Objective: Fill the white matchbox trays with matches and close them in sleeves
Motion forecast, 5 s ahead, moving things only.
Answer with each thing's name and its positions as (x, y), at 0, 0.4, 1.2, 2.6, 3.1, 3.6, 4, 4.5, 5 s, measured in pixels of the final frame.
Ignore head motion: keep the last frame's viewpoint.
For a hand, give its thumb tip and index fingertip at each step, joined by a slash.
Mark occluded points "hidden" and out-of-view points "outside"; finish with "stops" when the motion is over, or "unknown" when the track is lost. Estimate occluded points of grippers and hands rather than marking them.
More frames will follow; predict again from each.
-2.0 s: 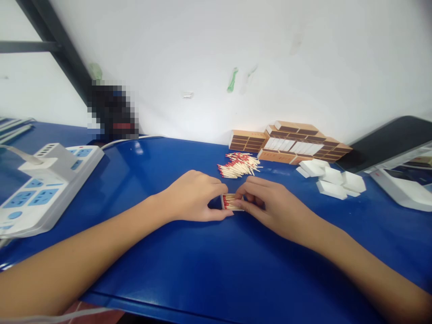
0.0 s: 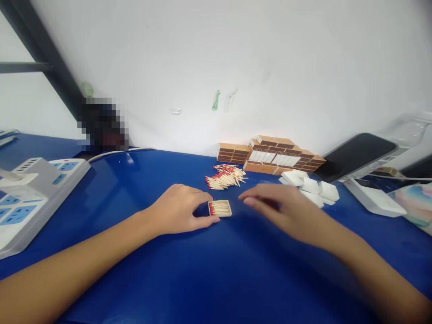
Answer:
white matchbox tray: (220, 209) (220, 209) (218, 189) hidden hidden hidden hidden hidden hidden
brown matchbox sleeve: (308, 154) (309, 154) (261, 173) (231, 141) (243, 145) stops
white matchbox tray: (292, 178) (292, 178) (292, 178) (292, 178) (292, 178) (285, 173) (228, 220) (230, 223) (220, 215)
left hand: (218, 218)/(211, 209) (218, 217)/(214, 205) (215, 201)/(211, 188) (230, 149)/(226, 142) (226, 164)/(223, 159) (210, 193)/(206, 187) (226, 235)/(215, 216) (222, 234)/(214, 223) (212, 224)/(204, 216)
right hand: (251, 198)/(244, 202) (315, 156)/(317, 158) (275, 165)/(279, 178) (255, 185)/(259, 185) (297, 169)/(302, 173) (280, 178)/(280, 179) (227, 207)/(230, 212) (212, 185)/(216, 184) (227, 191)/(232, 195)

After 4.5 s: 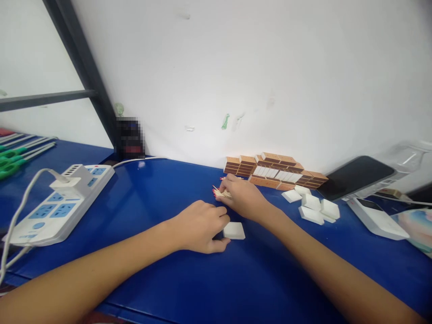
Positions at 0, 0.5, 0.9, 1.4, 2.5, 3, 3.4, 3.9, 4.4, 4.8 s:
white matchbox tray: (234, 230) (225, 222) (226, 224) (228, 222) (228, 223) (229, 224) (229, 225) (220, 222) stops
small bunch of red-tipped matches: (220, 193) (226, 198) (228, 204) (234, 217) (229, 223) (230, 225) (229, 227) hidden hidden hidden
left hand: (226, 239)/(219, 229) (218, 230)/(211, 222) (219, 231)/(212, 222) (221, 230)/(217, 221) (222, 230)/(217, 220) (223, 231)/(215, 221) (223, 232)/(215, 223) (212, 227)/(206, 221) stops
right hand: (219, 195)/(223, 193) (232, 201)/(237, 204) (236, 204)/(240, 207) (242, 218)/(244, 221) (235, 225)/(239, 231) (235, 220)/(236, 224) (235, 218)/(237, 224) (226, 207)/(229, 211) (227, 214)/(228, 218) (227, 203)/(230, 207)

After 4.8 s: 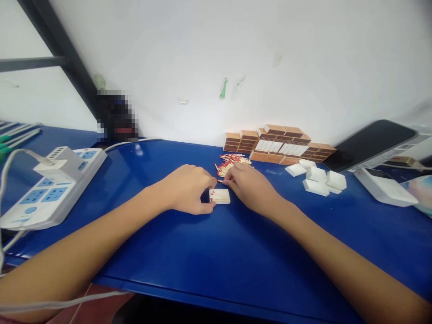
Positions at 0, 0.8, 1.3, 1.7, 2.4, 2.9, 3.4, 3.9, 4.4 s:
white matchbox tray: (219, 196) (223, 199) (226, 202) stops
small bunch of red-tipped matches: (225, 181) (235, 183) (236, 184) (227, 194) (226, 200) (226, 200) hidden hidden hidden
left hand: (212, 202)/(205, 197) (216, 206)/(208, 199) stops
right hand: (226, 180)/(229, 184) (242, 183)/(244, 180) (239, 184)/(245, 189) (235, 194)/(238, 198) (234, 197)/(235, 201) (233, 200)/(235, 206) (245, 187)/(249, 189) (246, 184)/(249, 189) (239, 186)/(244, 190)

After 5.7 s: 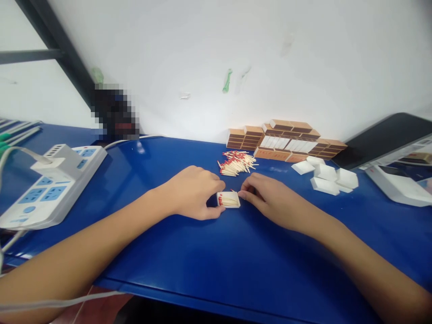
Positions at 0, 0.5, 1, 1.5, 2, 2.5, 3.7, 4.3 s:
small bunch of red-tipped matches: (236, 192) (228, 199) hidden hidden hidden hidden hidden hidden
small bunch of red-tipped matches: hidden hidden (226, 175) (233, 183) (234, 188) (225, 196) hidden hidden
right hand: (241, 193)/(244, 198) (239, 192)/(240, 197) (232, 176)/(233, 180) (239, 183)/(241, 187) (241, 184)/(243, 187) (232, 193)/(235, 196) (240, 185)/(246, 189) (245, 183)/(249, 189)

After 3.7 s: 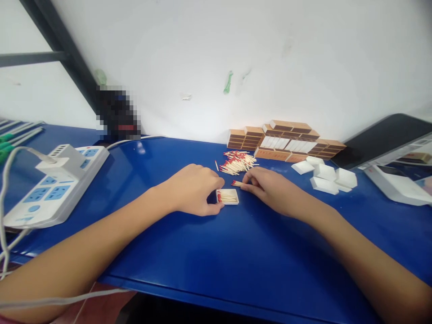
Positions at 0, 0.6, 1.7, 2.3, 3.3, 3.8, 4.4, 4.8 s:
small bunch of red-tipped matches: (238, 184) (241, 184) (230, 194) (228, 195) hidden hidden hidden hidden
small bunch of red-tipped matches: hidden hidden hidden hidden (242, 184) (241, 185) (228, 194) hidden
right hand: (240, 184)/(246, 188) (245, 183)/(250, 188) (236, 193)/(237, 195) (237, 191)/(239, 196) (248, 180)/(249, 180) (247, 183)/(249, 188) (234, 192)/(236, 196) (232, 178)/(233, 179)

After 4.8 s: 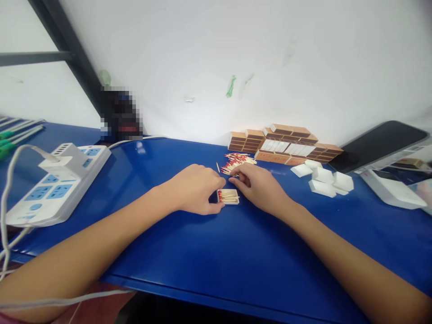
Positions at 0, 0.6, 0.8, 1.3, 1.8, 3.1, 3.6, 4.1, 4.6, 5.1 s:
small bunch of red-tipped matches: (234, 176) (228, 177) (231, 179) (229, 194) (228, 194) (228, 195) (228, 196) hidden hidden hidden
right hand: (233, 179)/(234, 180) (232, 177)/(235, 181) (237, 177)/(239, 182) (237, 194)/(239, 196) (238, 193)/(240, 198) (235, 189)/(234, 191) (230, 192)/(232, 195) (214, 166)/(219, 171) (229, 191)/(233, 196) (228, 178)/(234, 182)

